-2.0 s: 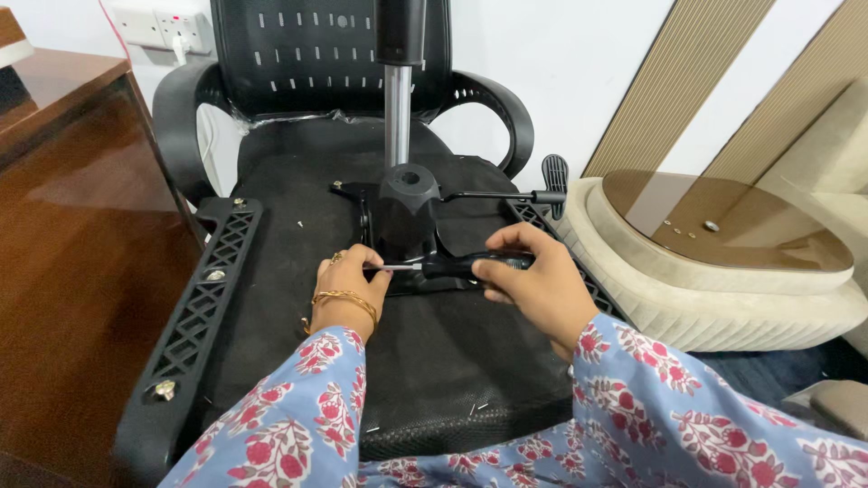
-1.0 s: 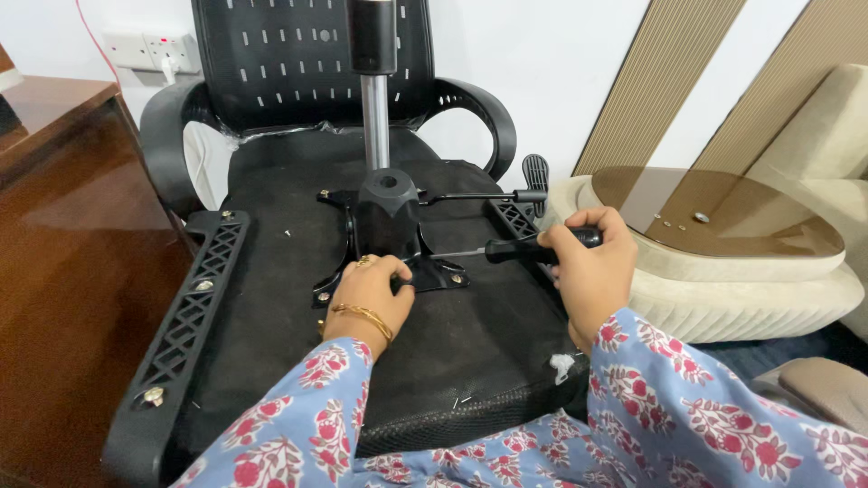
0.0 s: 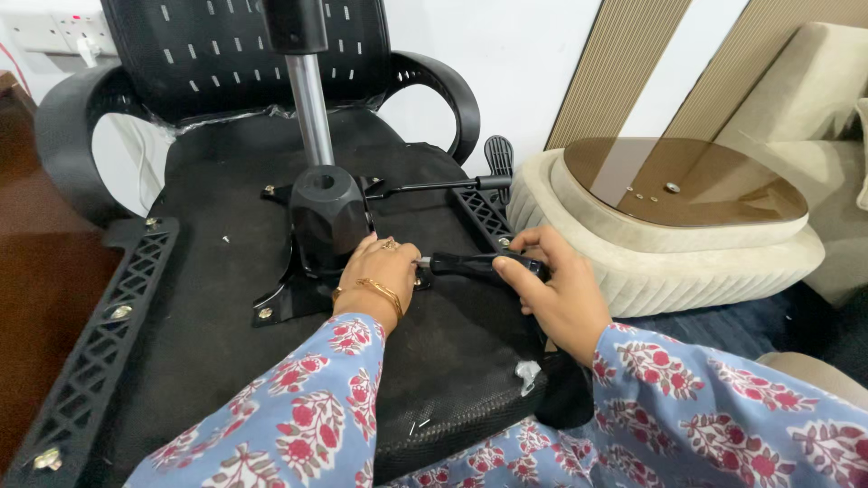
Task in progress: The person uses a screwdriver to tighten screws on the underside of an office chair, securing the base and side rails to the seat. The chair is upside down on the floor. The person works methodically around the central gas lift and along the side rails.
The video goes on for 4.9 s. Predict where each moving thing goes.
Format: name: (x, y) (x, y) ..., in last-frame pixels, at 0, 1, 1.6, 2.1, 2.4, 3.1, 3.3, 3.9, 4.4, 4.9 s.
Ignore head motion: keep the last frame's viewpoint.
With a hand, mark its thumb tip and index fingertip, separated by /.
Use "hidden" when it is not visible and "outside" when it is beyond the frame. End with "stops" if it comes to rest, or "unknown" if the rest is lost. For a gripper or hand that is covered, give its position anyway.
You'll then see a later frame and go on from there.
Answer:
right hand: (501, 266)/(512, 255) (477, 295)/(501, 245) (483, 281)/(505, 280) (485, 280)/(504, 276) (475, 291)/(502, 283) (469, 288)/(492, 247) (484, 291)/(512, 286) (471, 298)/(497, 257) (470, 288)/(503, 246) (476, 287)/(502, 257)

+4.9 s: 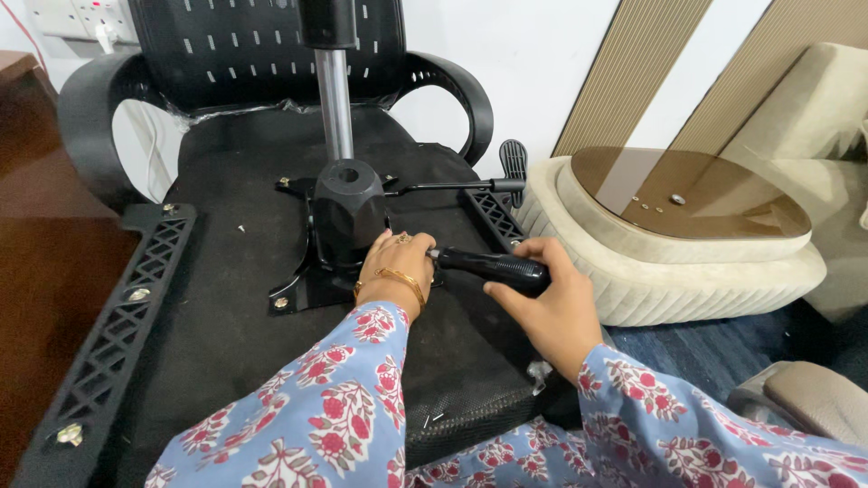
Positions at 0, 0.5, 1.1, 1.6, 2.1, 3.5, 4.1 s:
black-handled screwdriver: (477, 264) (479, 265) (522, 233) (520, 226) (505, 203) (498, 215) (497, 206)
left hand: (429, 255)/(429, 249) (430, 259)/(429, 250) (439, 263)/(429, 253) (441, 282)/(430, 257) (439, 282)/(429, 259) (436, 258)/(428, 260) (409, 268)/(414, 251)
right hand: (491, 284)/(518, 255) (500, 271)/(520, 264) (564, 210)/(592, 200) (547, 203)/(586, 170) (520, 181)/(555, 142) (499, 205)/(540, 193) (514, 158)/(540, 164)

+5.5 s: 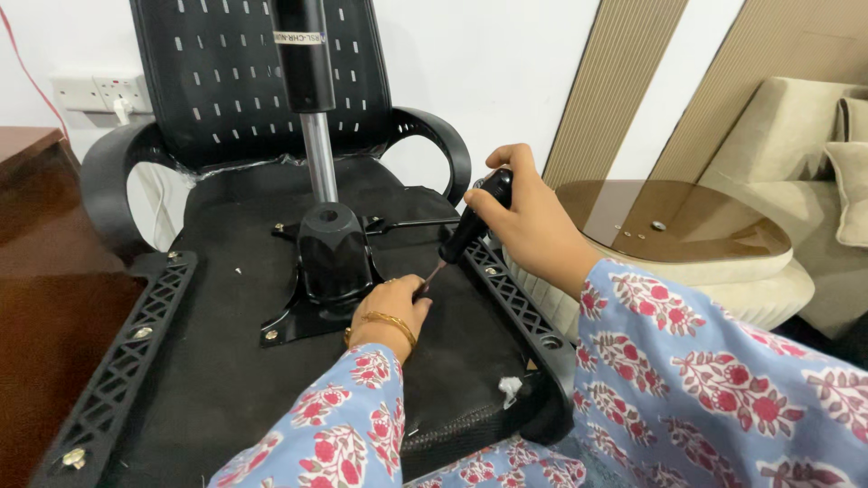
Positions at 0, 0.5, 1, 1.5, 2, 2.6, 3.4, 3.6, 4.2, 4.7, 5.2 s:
black-handled screwdriver: (465, 232) (451, 224) (455, 227) (456, 230) (468, 230) (517, 272) (363, 275) (351, 267) (349, 256) (331, 256) (327, 247)
left hand: (426, 301)/(420, 287) (425, 314)/(424, 284) (431, 317)/(423, 282) (434, 319)/(426, 282) (432, 318)/(424, 282) (428, 310)/(421, 286) (323, 345)/(302, 300) (321, 354)/(299, 306) (325, 354)/(295, 299) (328, 354)/(298, 300) (333, 357)/(299, 302)
right hand: (470, 193)/(494, 163) (470, 181)/(464, 154) (460, 184)/(473, 167) (457, 186)/(481, 172) (475, 183)/(512, 162) (562, 238)/(569, 249) (383, 246)/(411, 224) (369, 231)/(397, 210) (367, 215)/(395, 196) (343, 217)/(368, 189) (332, 217)/(364, 194)

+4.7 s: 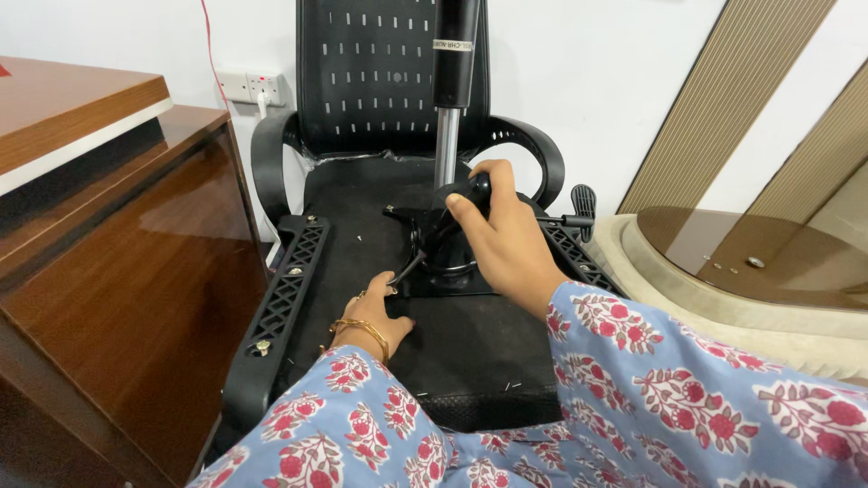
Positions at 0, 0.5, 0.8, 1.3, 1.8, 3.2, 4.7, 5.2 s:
black-handled screwdriver: (439, 230) (432, 225) (439, 228) (433, 230) (426, 235) (432, 249) stops
right hand: (456, 199)/(477, 180) (442, 200)/(468, 185) (449, 192)/(468, 189) (429, 233)/(452, 197) (426, 214)/(453, 192) (432, 244)/(446, 223) (448, 279)/(439, 238) (434, 264)/(453, 206)

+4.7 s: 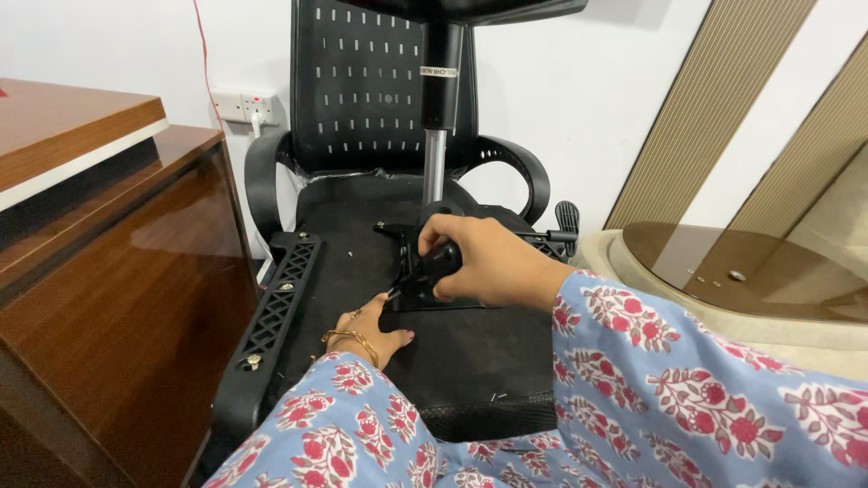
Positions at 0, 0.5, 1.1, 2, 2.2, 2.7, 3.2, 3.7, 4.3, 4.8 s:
black-handled screwdriver: (423, 272) (425, 268) (437, 270) (466, 295) (462, 291) (446, 281) (426, 281) (425, 272) (432, 280) (425, 277)
right hand: (439, 293)/(430, 254) (426, 279)/(444, 224) (433, 274)/(461, 240) (504, 277)/(514, 285) (494, 272)/(506, 277) (463, 269)/(491, 260) (440, 298)/(436, 262) (444, 282)/(452, 246) (454, 296)/(457, 244) (433, 270)/(468, 251)

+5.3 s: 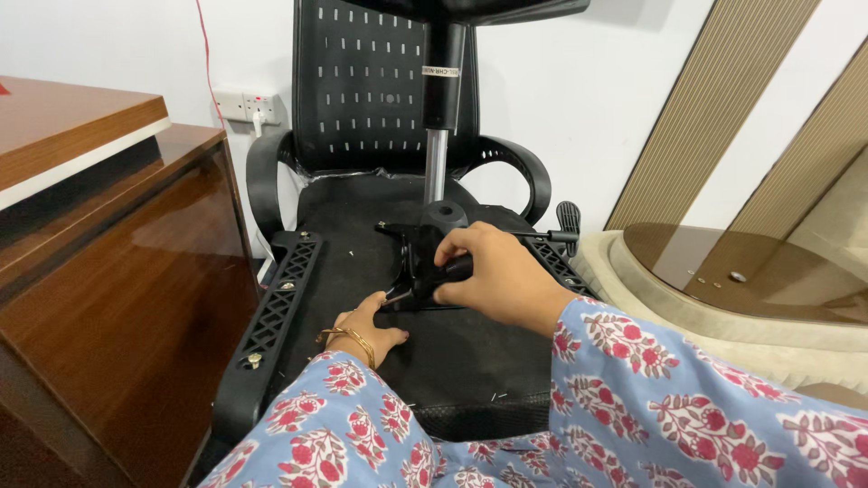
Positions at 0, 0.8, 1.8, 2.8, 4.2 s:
right hand: (439, 295)/(443, 261) (441, 297)/(456, 259) (441, 267)/(473, 254) (442, 277)/(452, 254) (446, 303)/(445, 263)

